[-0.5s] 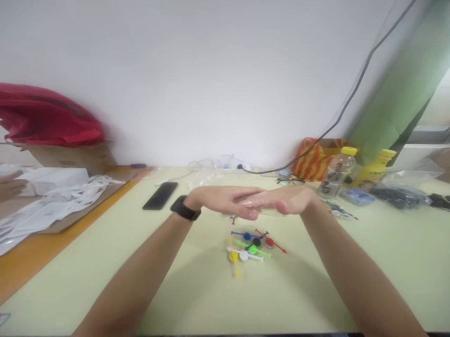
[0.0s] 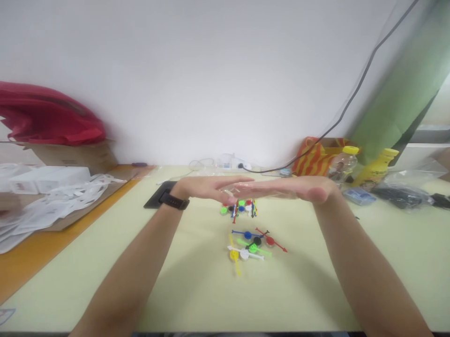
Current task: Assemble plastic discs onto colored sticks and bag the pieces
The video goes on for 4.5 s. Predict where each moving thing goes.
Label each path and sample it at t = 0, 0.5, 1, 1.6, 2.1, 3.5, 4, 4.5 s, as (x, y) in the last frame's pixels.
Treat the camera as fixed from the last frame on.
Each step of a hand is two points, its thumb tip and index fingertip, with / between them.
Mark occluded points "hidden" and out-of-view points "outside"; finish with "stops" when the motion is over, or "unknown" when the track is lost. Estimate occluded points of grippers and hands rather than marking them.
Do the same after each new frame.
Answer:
clear plastic bag: (252, 190) (254, 174) (260, 172) (266, 170) (267, 170) (263, 170) (248, 165) (247, 165)
left hand: (237, 206)/(257, 182) (228, 174)/(229, 169) (232, 175)/(234, 172) (239, 182)/(237, 183) (240, 182)/(237, 183) (239, 168)/(244, 164) (234, 152)/(245, 152) (230, 148)/(242, 150)
right hand: (324, 189)/(238, 189) (328, 164)/(253, 173) (336, 145)/(254, 163) (333, 142)/(260, 155) (345, 142)/(263, 157) (316, 147)/(245, 164) (275, 153)/(231, 147) (271, 150)/(228, 148)

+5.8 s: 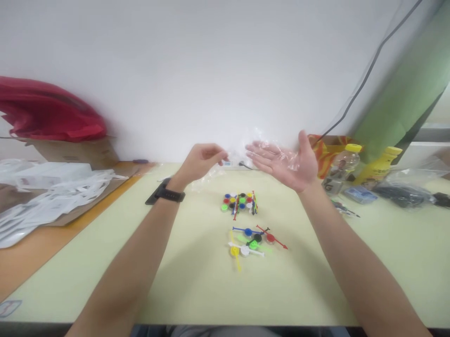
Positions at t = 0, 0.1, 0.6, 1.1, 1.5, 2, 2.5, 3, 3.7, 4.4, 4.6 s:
clear plastic bag: (259, 153) (249, 151) (240, 184) (239, 194) (238, 190) (237, 165) (230, 153) (222, 162) (252, 159) (241, 184) (237, 195)
left hand: (228, 153)/(228, 160) (224, 154)/(223, 160) (223, 171)/(221, 179) (222, 176)/(220, 181) (220, 174)/(215, 180) (219, 156)/(216, 164) (214, 141)/(211, 148) (201, 138)/(200, 148) (265, 188)/(243, 141) (248, 196)/(232, 160) (241, 211)/(229, 175)
right hand: (306, 134)/(258, 144) (301, 137)/(263, 154) (265, 154)/(258, 155) (257, 171)/(261, 176) (257, 168)/(264, 174) (263, 166)/(257, 164) (262, 168)/(254, 170) (245, 174)/(242, 174) (269, 158)/(272, 165) (272, 193)/(274, 195) (269, 235)/(267, 233)

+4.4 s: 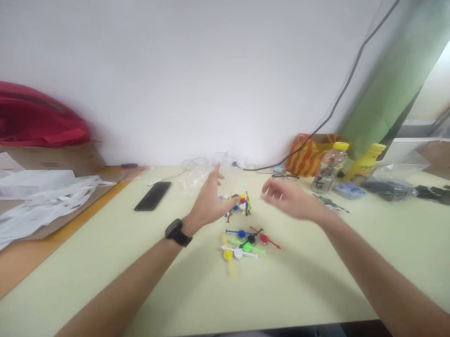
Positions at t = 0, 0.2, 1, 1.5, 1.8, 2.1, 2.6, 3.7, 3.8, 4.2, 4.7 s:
clear plastic bag: (232, 187) (229, 199) (238, 212) (238, 213) (238, 213) (235, 212) (230, 208) (228, 209) (227, 209) (232, 210) (234, 211)
red disc on stick: (264, 239) (264, 237) (273, 188) (254, 202) (248, 206) (244, 207) (226, 213) (219, 220) (219, 220) (221, 225) (222, 225)
blue disc on stick: (241, 234) (241, 234) (241, 234) (241, 234) (241, 234) (241, 234) (241, 234) (252, 218) (263, 206) (274, 189) (263, 193)
left hand: (239, 199)/(222, 163) (233, 215)/(220, 179) (237, 240)/(237, 198) (237, 238)/(239, 200) (235, 237)/(238, 203) (232, 233)/(239, 203) (229, 224)/(236, 202) (222, 211)/(234, 204) (222, 212)/(234, 204) (221, 220)/(235, 208) (223, 221)/(236, 207)
right hand: (263, 195)/(265, 197) (262, 238)/(260, 236) (281, 188)/(281, 186) (257, 197)/(260, 198) (254, 202)/(259, 202) (249, 204)/(257, 202) (261, 201)/(263, 205) (253, 220)/(254, 220) (263, 203)/(262, 206) (275, 183)/(274, 187) (267, 189)/(271, 189)

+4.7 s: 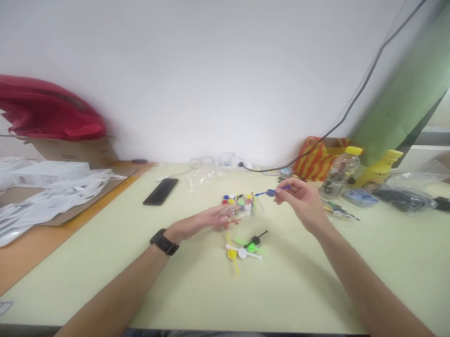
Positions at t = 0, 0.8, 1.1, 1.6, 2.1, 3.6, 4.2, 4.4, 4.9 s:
blue disc on stick: (271, 193) (258, 205) (254, 209) (246, 215) (243, 218) (235, 211) (238, 214) (239, 216) (241, 222)
black disc on stick: (255, 240) (255, 240) (255, 240) (255, 240) (255, 240) (255, 239) (279, 196) (265, 205) (247, 213)
left hand: (229, 219)/(243, 206) (234, 225)/(246, 206) (234, 225)/(245, 206) (236, 225)/(248, 207) (236, 226)/(247, 206) (230, 214)/(239, 202) (234, 221)/(243, 204) (236, 228)/(244, 206) (240, 235)/(248, 211)
right hand: (275, 189)/(279, 189) (266, 200)/(266, 202) (265, 201)/(264, 202) (260, 208)/(259, 204) (256, 205)/(257, 208) (269, 235)/(264, 237) (288, 193)/(289, 198) (274, 200)/(275, 205) (250, 212)/(252, 214)

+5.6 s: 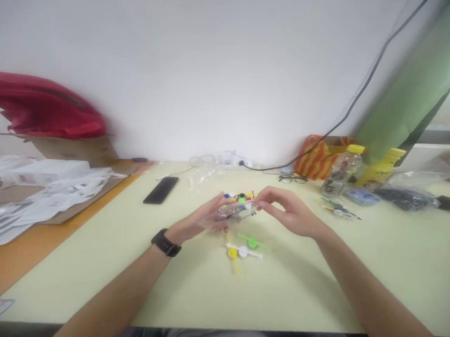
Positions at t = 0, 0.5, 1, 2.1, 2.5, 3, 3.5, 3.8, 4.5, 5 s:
clear plastic bag: (232, 212) (228, 207) (229, 204) (237, 205) (234, 205) (235, 207) (235, 206) (235, 205) (232, 202) (227, 200)
blue disc on stick: (226, 213) (227, 208) (222, 201) (227, 203) (225, 203) (227, 206) (227, 205) (228, 204) (222, 202) (218, 201)
black disc on stick: (231, 211) (228, 212) (226, 205) (229, 209) (229, 207) (230, 211) (230, 209) (231, 209) (226, 204) (223, 200)
green disc on stick: (252, 243) (252, 243) (254, 237) (242, 167) (244, 178) (247, 186) (243, 180) (247, 178) (239, 207) (235, 205)
left hand: (228, 195)/(244, 206) (231, 200)/(234, 210) (232, 203)/(236, 203) (238, 213)/(243, 206) (240, 214)/(242, 202) (241, 216)/(242, 204) (241, 216)/(241, 204) (242, 215)/(241, 204) (237, 208)/(235, 199) (232, 203)/(231, 197)
right hand: (260, 203)/(257, 208) (267, 223)/(270, 226) (273, 239)/(274, 242) (245, 157)/(246, 155) (247, 170)/(243, 167) (250, 176)/(243, 173) (247, 168)/(242, 167) (247, 170)/(243, 164) (258, 173)/(260, 176) (258, 254)/(258, 265)

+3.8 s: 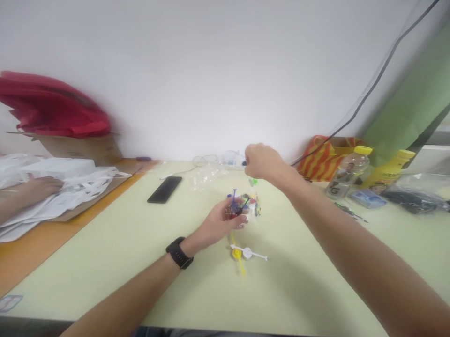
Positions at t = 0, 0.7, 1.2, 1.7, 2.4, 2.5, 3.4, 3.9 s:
clear plastic bag: (241, 206) (238, 203) (233, 201) (242, 207) (239, 203) (239, 203) (229, 197) (243, 209)
blue disc on stick: (234, 205) (228, 202) (224, 202) (231, 206) (231, 205) (231, 205) (222, 202) (233, 210)
black disc on stick: (238, 210) (234, 205) (230, 201) (238, 208) (237, 207) (237, 207) (228, 200) (239, 211)
green disc on stick: (255, 179) (247, 208) (242, 206) (246, 209) (246, 209) (246, 209) (236, 202) (246, 216)
white disc on stick: (247, 253) (247, 253) (249, 254) (271, 179) (252, 186) (252, 189) hidden hidden
yellow disc on stick: (237, 254) (237, 254) (237, 254) (237, 254) (237, 254) (237, 254) (247, 246) (262, 162)
left hand: (249, 216)/(247, 204) (244, 208)/(241, 200) (239, 204)/(237, 197) (249, 217)/(247, 201) (248, 217)/(245, 201) (247, 217)/(245, 201) (241, 208)/(236, 201) (251, 223)/(251, 206)
right hand: (254, 171)/(249, 164) (265, 174)/(267, 177) (265, 256)/(264, 267) (282, 169)/(282, 181) (256, 174)/(256, 171) (257, 171)/(258, 171) (244, 249)/(238, 252) (262, 153)/(263, 148)

